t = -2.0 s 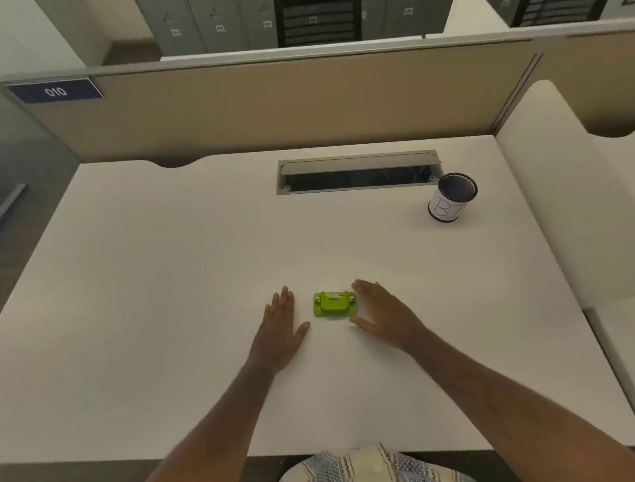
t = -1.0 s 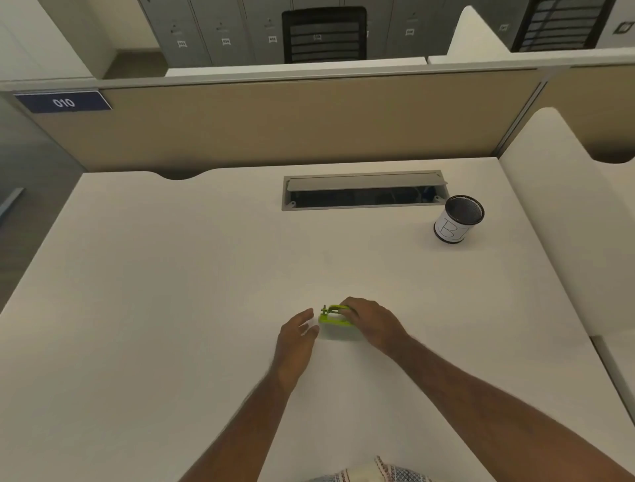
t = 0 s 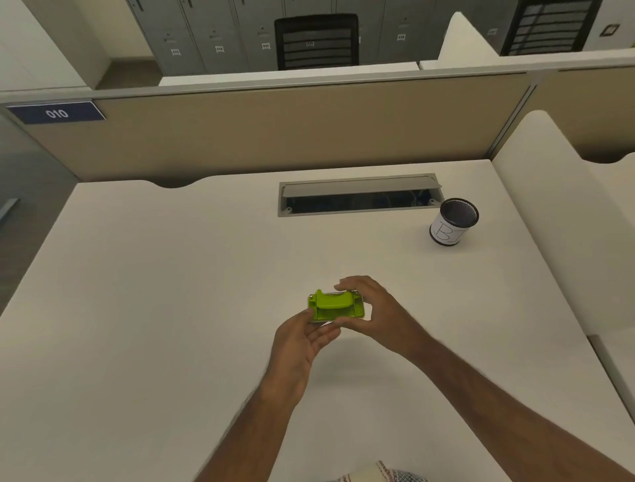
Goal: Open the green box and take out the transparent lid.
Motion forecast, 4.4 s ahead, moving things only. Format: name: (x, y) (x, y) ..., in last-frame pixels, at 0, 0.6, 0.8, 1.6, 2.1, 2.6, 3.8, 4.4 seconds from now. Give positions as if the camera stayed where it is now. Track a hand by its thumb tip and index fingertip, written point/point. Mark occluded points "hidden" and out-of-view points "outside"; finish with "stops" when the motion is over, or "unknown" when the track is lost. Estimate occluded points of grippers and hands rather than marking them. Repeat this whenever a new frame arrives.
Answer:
green hole punch box: (335, 306) (341, 311) (339, 307) (323, 317) (318, 310) (314, 310) (322, 310) (319, 305)
transparent plastic lid: hidden hidden hidden (329, 312) (319, 307) (317, 308) (337, 285) (363, 268)
left hand: (307, 311)/(329, 303) (312, 298)/(321, 292) (323, 293)/(337, 298) (309, 294)/(335, 301) (310, 293)/(336, 291) (297, 293)/(333, 293) (298, 294)/(333, 292) (293, 290)/(330, 286)
right hand: (334, 318)/(335, 288) (335, 326)/(336, 287) (330, 327)/(334, 284) (318, 318)/(316, 296) (310, 317)/(308, 312) (307, 312)/(305, 309) (343, 272)/(341, 275) (386, 248)/(382, 249)

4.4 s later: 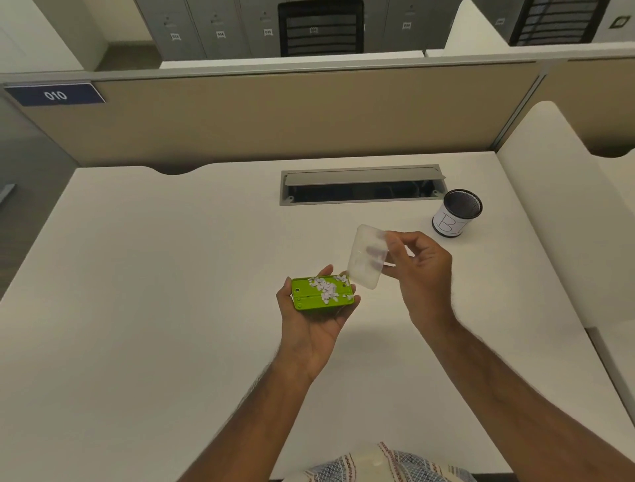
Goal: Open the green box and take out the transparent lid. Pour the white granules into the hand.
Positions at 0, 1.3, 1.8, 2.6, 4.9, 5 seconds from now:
green hole punch box: (322, 293) (312, 299) (320, 294) (349, 285) (313, 280) (308, 281)
transparent plastic lid: (368, 256) (363, 310) stops
white paper granules: (329, 289) (317, 295) (325, 291) (355, 290) (362, 296) (367, 297)
left hand: (297, 279)/(333, 275) (289, 285)/(326, 281) (300, 273)/(331, 276) (345, 257)/(365, 262) (285, 258)/(320, 265) (284, 259)/(313, 265)
right hand: (391, 236)/(387, 238) (397, 296)/(382, 305) (365, 271)/(335, 270) (357, 267)/(333, 262) (366, 270)/(342, 272) (367, 270)/(345, 271)

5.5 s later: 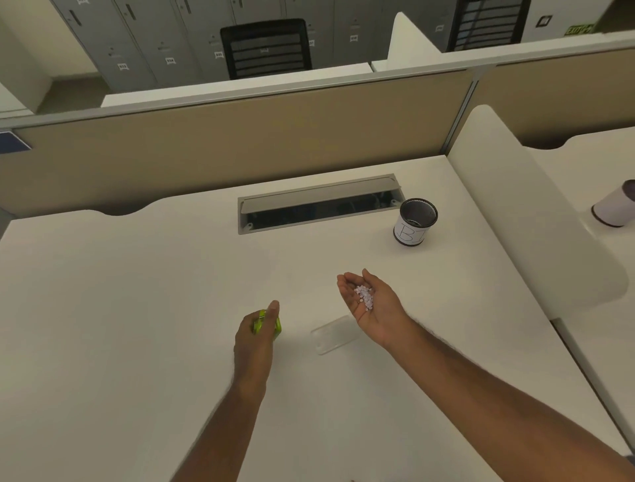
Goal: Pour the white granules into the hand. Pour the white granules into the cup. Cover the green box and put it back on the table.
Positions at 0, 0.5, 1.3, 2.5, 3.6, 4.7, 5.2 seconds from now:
green hole punch box: (266, 324) (289, 311) (301, 299) (304, 284) stops
white paper granules: (364, 296) (409, 248) (441, 194) (433, 194) (419, 220) (419, 220) hidden
left hand: (274, 302)/(273, 320) (299, 317)/(267, 315) (300, 326)/(266, 326) (309, 308)/(284, 300) (320, 285)/(293, 268) (321, 281)/(295, 263) (297, 293)/(293, 278)
right hand: (359, 270)/(343, 279) (408, 227)/(407, 232) (449, 177)/(433, 179) (450, 171)/(416, 182) (437, 172)/(403, 178) (459, 168)/(421, 173) (448, 186)/(425, 187)

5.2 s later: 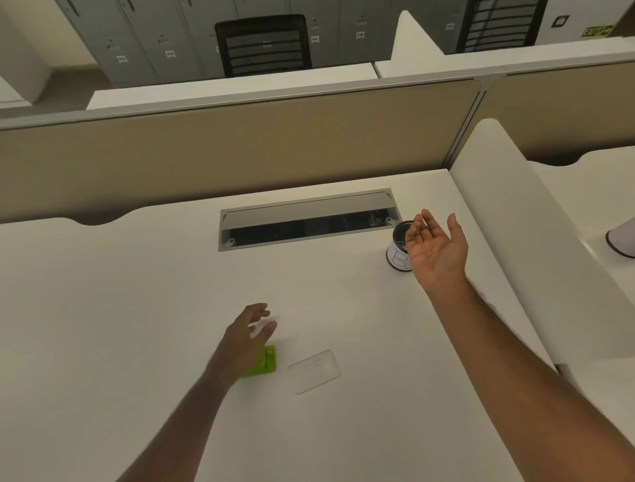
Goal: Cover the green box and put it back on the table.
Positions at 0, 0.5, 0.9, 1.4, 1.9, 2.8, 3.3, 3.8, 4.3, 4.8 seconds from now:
green hole punch box: (258, 362) (247, 384) (237, 392) (227, 387) (201, 421) outside outside outside outside outside
transparent plastic lid: (315, 372) (315, 372) (310, 379) (314, 373) (317, 360) (263, 365) (259, 372) (263, 374) (265, 369) hidden
left hand: (273, 326)/(269, 309) (262, 384)/(260, 345) (261, 377)/(255, 355) (263, 372)/(250, 355) (255, 359)/(265, 355) (248, 371)/(270, 355) (250, 366)/(268, 351) (255, 374)/(271, 364) (253, 369)/(275, 364) (235, 354)/(245, 342)
right hand: (445, 214)/(419, 214) (332, 315)/(324, 314) (308, 392)/(303, 354) (314, 387)/(319, 358) (304, 369)/(313, 354) (261, 370)/(262, 348) (245, 380)/(264, 350) (253, 389)/(250, 355) (287, 373)/(278, 362) (279, 368)/(269, 367)

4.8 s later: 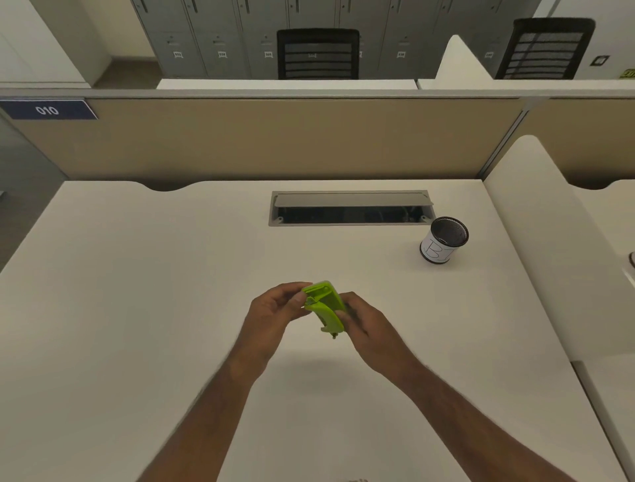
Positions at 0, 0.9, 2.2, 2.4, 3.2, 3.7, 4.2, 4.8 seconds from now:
green hole punch box: (326, 307) (327, 320) (336, 310) (338, 310) (334, 300) (335, 301) (326, 319) (324, 332)
left hand: (302, 293)/(310, 285) (303, 293)/(312, 286) (310, 317)/(315, 307) (310, 315)/(316, 307) (315, 318)/(321, 304) (314, 313)/(316, 301) (305, 330)/(308, 316) (304, 337)/(304, 324)
right hand: (338, 309)/(329, 308) (329, 310)/(319, 288) (343, 315)/(357, 299) (344, 316)/(358, 302) (339, 309)/(348, 300) (340, 312)/(352, 307) (338, 324)/(339, 314) (330, 338)/(342, 330)

